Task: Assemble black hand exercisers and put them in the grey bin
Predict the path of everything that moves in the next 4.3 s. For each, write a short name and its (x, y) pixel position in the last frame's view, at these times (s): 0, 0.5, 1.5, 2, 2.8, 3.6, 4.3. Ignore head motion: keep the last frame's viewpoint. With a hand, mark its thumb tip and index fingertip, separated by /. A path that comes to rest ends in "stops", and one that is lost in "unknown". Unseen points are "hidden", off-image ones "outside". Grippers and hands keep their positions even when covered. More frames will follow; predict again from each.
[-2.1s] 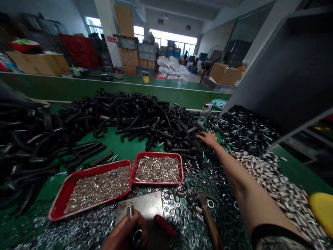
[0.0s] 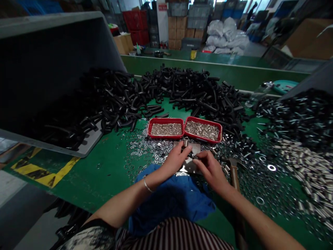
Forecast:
black hand exerciser body with spring: (187, 154) (186, 156) (198, 174) (195, 174) (188, 160) stops
wooden-handled hammer: (235, 178) (235, 178) (235, 178) (235, 178) (235, 178) (239, 181) (226, 169)
left hand: (193, 146)/(191, 148) (190, 149)/(188, 151) (203, 175)/(204, 170) (199, 168)/(200, 168) (198, 142)/(198, 138) (193, 130)/(194, 131) (193, 146)/(191, 147)
right hand: (196, 161)/(197, 160) (193, 159)/(195, 161) (203, 182)/(193, 186) (204, 180)/(201, 184) (212, 167)/(210, 164) (236, 177)/(235, 169) (227, 175)/(224, 166)

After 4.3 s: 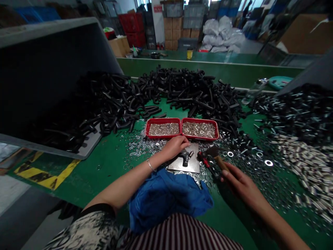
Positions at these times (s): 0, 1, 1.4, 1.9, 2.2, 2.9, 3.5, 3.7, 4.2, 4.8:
black hand exerciser body with spring: (185, 157) (185, 157) (185, 158) (187, 166) (199, 161) (191, 177) (192, 175) (197, 171) (193, 175) (194, 170)
black curved exerciser handle: hidden hidden hidden hidden (157, 114) (161, 107) (174, 176) (179, 163) (177, 162) (181, 156)
wooden-handled hammer: (223, 165) (200, 157) (218, 157) (218, 174) stops
left hand: (190, 144)/(188, 145) (187, 168)/(188, 146) (190, 166)/(186, 146) (191, 185)/(187, 157) (161, 118)/(161, 115) (163, 114)/(166, 102) (183, 180)/(185, 163) (184, 165)/(182, 161) (184, 156)/(185, 163) (186, 159)/(183, 158)
right hand: (223, 171)/(221, 162) (208, 167)/(201, 153) (213, 159)/(211, 149) (198, 163)/(197, 161) (205, 164)/(205, 156) (199, 167)/(194, 168) (193, 157)/(194, 160) (200, 154)/(200, 158) (192, 158)/(194, 159) (192, 158)/(194, 162)

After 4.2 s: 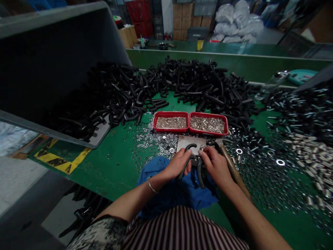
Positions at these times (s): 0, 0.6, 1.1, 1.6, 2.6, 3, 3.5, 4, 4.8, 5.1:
black hand exerciser body with spring: (200, 169) (201, 164) (201, 164) (193, 155) stops
black curved exerciser handle: (186, 154) (191, 149) (196, 156) (188, 146) (188, 146) (188, 146) (188, 146) (188, 146) hidden hidden
wooden-handled hammer: (233, 169) (233, 169) (233, 169) (233, 169) hidden hidden hidden (228, 153) (205, 154) (215, 149)
left hand: (193, 150)/(193, 157) (194, 153)/(191, 151) (203, 174)/(190, 157) (196, 136)/(192, 134) (198, 121)/(198, 122) (197, 121)/(197, 123) (194, 135)/(193, 137) (190, 147)/(188, 148) (192, 157)/(189, 139) (192, 157)/(188, 137)
right hand: (200, 152)/(202, 154) (202, 152)/(202, 156) (198, 162)/(194, 160) (207, 125)/(208, 126) (205, 142)/(205, 142) (201, 141)/(202, 144) (201, 144)/(202, 142) (225, 153)/(229, 154) (209, 158)/(205, 153) (212, 154)/(208, 146)

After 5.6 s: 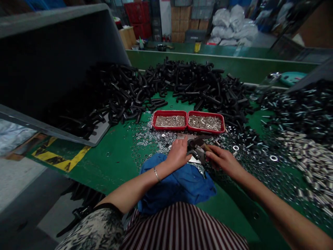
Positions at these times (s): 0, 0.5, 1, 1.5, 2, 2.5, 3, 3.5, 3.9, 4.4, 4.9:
black hand exerciser body with spring: (194, 153) (189, 148) (190, 148) (188, 148) (187, 148) (189, 148) (188, 148) (188, 148) (189, 149) (188, 149) (191, 149)
wooden-handled hammer: (207, 149) (233, 144) (236, 153) stops
red-handled screwdriver: (211, 153) (211, 153) (219, 134) (202, 134) (196, 139) (206, 132) (204, 136) (195, 130) (203, 135) (195, 140) (199, 148)
left hand: (191, 154)/(188, 135) (186, 150)/(185, 143) (189, 152)/(187, 143) stops
right hand: (207, 153)/(203, 149) (227, 146)/(227, 142) (210, 137)/(213, 135) (198, 135)/(199, 136) (191, 142)/(193, 140) (201, 133)/(202, 134) (198, 139)/(199, 139) (190, 138)/(192, 136) (199, 135)/(201, 136) (191, 141)/(194, 140) (193, 148)/(191, 148)

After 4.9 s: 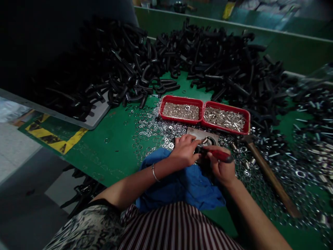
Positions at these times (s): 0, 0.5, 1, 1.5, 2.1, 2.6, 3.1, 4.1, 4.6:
wooden-handled hammer: (265, 167) (265, 167) (265, 167) (265, 167) (265, 167) (265, 167) (266, 164) (246, 158) (235, 155)
red-handled screwdriver: (219, 155) (231, 150) hidden hidden hidden (246, 155) stops
left hand: (202, 153)/(201, 141) (202, 151)/(201, 138) (175, 108)/(175, 109) (178, 106)/(180, 107) (202, 145)/(199, 144) (200, 147)/(202, 144) (181, 116)/(183, 115) (176, 108)/(180, 108) (182, 108)/(183, 106)
right hand: (209, 153)/(206, 151) (234, 151)/(239, 148) (189, 113)/(189, 115) (188, 114)/(188, 114) (211, 137)/(211, 138) (205, 146)/(205, 147) (236, 153)/(235, 146) (248, 171)/(246, 164) (230, 166)/(227, 155)

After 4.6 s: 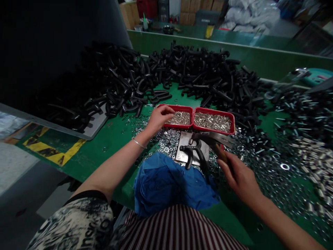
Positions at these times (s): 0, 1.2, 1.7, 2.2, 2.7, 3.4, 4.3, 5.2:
black hand exerciser body with spring: (193, 151) (193, 151) (193, 151) (193, 151) (193, 151) (199, 152) (115, 153) (95, 193)
black curved exerciser handle: (199, 152) (199, 152) (199, 152) (199, 152) (199, 152) (202, 155) (118, 155) (95, 193)
wooden-handled hammer: (220, 153) (223, 157) (222, 158) (222, 156) (239, 131) (210, 142) (260, 165) (293, 249)
blue cloth: (174, 185) (174, 185) (174, 185) (174, 185) (174, 185) (174, 185) (174, 185) (165, 149)
left hand: (173, 116)/(174, 114) (193, 137)/(194, 137) (194, 137)/(194, 138) (195, 140)/(193, 140) (195, 139)/(194, 139) (197, 159)/(195, 155) (108, 158)/(108, 155) (133, 158)/(149, 144)
right hand: (218, 163)/(215, 155) (222, 167)/(219, 164) (221, 167)/(218, 163) (223, 164)/(220, 160) (238, 145)/(236, 137) (217, 150)/(213, 147) (262, 179)/(259, 169) (184, 174)/(178, 164)

